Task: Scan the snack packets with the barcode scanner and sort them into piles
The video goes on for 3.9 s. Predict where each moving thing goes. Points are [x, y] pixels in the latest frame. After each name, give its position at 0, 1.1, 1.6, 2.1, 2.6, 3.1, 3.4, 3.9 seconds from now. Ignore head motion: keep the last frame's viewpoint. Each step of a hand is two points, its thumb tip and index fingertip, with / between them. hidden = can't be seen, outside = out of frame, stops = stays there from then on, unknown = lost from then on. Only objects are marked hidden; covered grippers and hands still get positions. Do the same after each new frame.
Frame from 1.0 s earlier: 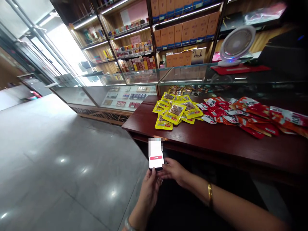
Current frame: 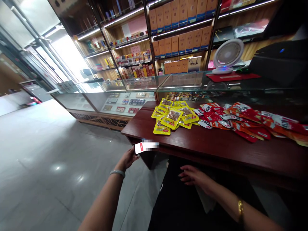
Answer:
red snack packet: hidden hidden [298, 123] [298, 123] [296, 121] outside outside outside
left hand: [136, 147]/[137, 148] [135, 141]/[136, 138] unknown
right hand: [183, 170]/[181, 169] [153, 138]/[150, 142] [153, 141]/[157, 144] [303, 129]/[295, 127] outside outside outside outside

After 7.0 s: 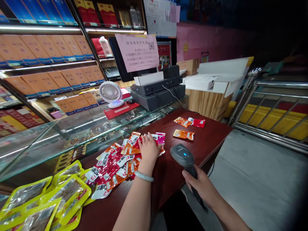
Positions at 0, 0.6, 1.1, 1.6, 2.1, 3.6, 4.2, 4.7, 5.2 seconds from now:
red snack packet: hidden [161, 138] [166, 138] [174, 130] [174, 130] [174, 130] [174, 130] [174, 130] hidden
orange snack packet: hidden hidden hidden hidden [161, 151] [181, 141] stops
pink snack packet: [160, 138] [160, 138] [160, 138] [160, 138] [160, 138] [164, 147] [162, 137] [187, 130] [187, 130]
left hand: [161, 144]/[150, 134] [156, 142]/[153, 130] [161, 135]/[162, 137] [160, 143]/[156, 135] [155, 136]/[154, 139] [163, 143]/[159, 143] [157, 135]/[156, 137] [171, 144]/[167, 133] [176, 143]/[177, 137]

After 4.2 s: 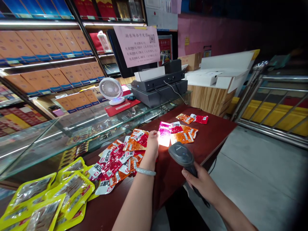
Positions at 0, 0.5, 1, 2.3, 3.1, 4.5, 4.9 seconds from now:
gray barcode scanner: [183, 158] [187, 156] [191, 154] [184, 160] [189, 154] [179, 166] [180, 164]
pink snack packet: [165, 133] [191, 126] stops
red snack packet: hidden [154, 136] [154, 136] [160, 130] [178, 132] [181, 125] [181, 125]
red snack packet: hidden hidden hidden hidden hidden [151, 143] [157, 142]
left hand: [159, 131]/[158, 134] [174, 141]/[169, 130] [178, 139]/[179, 134] [161, 127]/[159, 128] [179, 139]/[174, 129] [145, 142]/[141, 139] [153, 140]/[150, 138]

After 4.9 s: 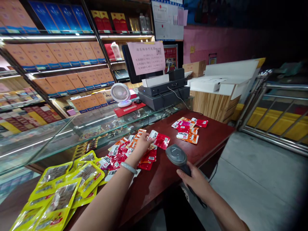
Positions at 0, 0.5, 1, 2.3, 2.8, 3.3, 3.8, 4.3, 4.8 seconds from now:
gray barcode scanner: [178, 159] [181, 158] hidden [176, 160] [176, 162] [177, 158] [180, 159] [175, 162] [171, 163]
red snack packet: [160, 139] [175, 135] [175, 135] [175, 135] [175, 135] [175, 135] hidden hidden hidden
orange snack packet: hidden [157, 140] [158, 140] [174, 127] stops
orange snack packet: hidden hidden hidden [141, 140] [144, 138] [162, 144] [176, 140] stops
left hand: [156, 139]/[153, 137] [152, 139]/[151, 136] [156, 141]/[157, 135] [143, 146]/[138, 140] [143, 142]/[139, 137] [157, 146]/[158, 142] [154, 141]/[152, 136] [141, 150]/[133, 148] [140, 148]/[134, 144]

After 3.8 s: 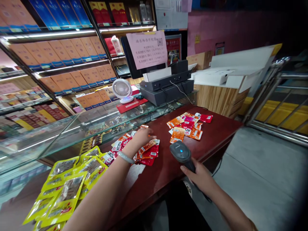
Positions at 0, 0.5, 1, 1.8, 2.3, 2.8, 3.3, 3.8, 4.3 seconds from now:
gray barcode scanner: [182, 155] [177, 158] [172, 159] [172, 153] [173, 153] [174, 152] [178, 152] [172, 158] [169, 157]
red snack packet: hidden [145, 142] [146, 140] [150, 140] [151, 143] [157, 140] [177, 127] stops
left hand: [155, 137]/[154, 132] [142, 146]/[135, 144] [141, 143]/[136, 140] [149, 145]/[145, 138] [148, 148]/[144, 139] [154, 144]/[152, 138] [163, 134]/[161, 126] [146, 154]/[143, 144] [151, 149]/[147, 142]
right hand: [181, 166]/[180, 161] [176, 170]/[175, 161] [171, 171]/[170, 161] [172, 165]/[171, 156] [172, 165]/[171, 156] [173, 163]/[172, 156] [177, 164]/[176, 156] [172, 171]/[171, 161] [168, 169]/[166, 161]

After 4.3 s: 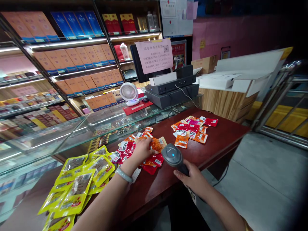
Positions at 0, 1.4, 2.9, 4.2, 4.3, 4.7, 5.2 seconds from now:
gray barcode scanner: [174, 158] [175, 164] [177, 150] [180, 143] [180, 144] [175, 146] [177, 146]
orange snack packet: [158, 144] [174, 135] [174, 135] hidden hidden hidden hidden
red snack packet: hidden [161, 139] [165, 129] stops
orange snack packet: hidden hidden [164, 137] [170, 129] stops
orange snack packet: [149, 130] [149, 130] [149, 130] [153, 129] [153, 128] [154, 125] [165, 126]
left hand: [156, 150]/[152, 143] [156, 139]/[155, 144] [162, 141]/[160, 136] [152, 132]/[149, 129] [151, 131]/[149, 129] [156, 123]/[154, 124] [165, 122]/[165, 125]
right hand: [173, 170]/[171, 162] [176, 177]/[173, 166] [176, 161]/[176, 154] [179, 151]/[179, 148] [179, 151]/[178, 148] [175, 156]/[173, 150] [176, 155]/[176, 153]

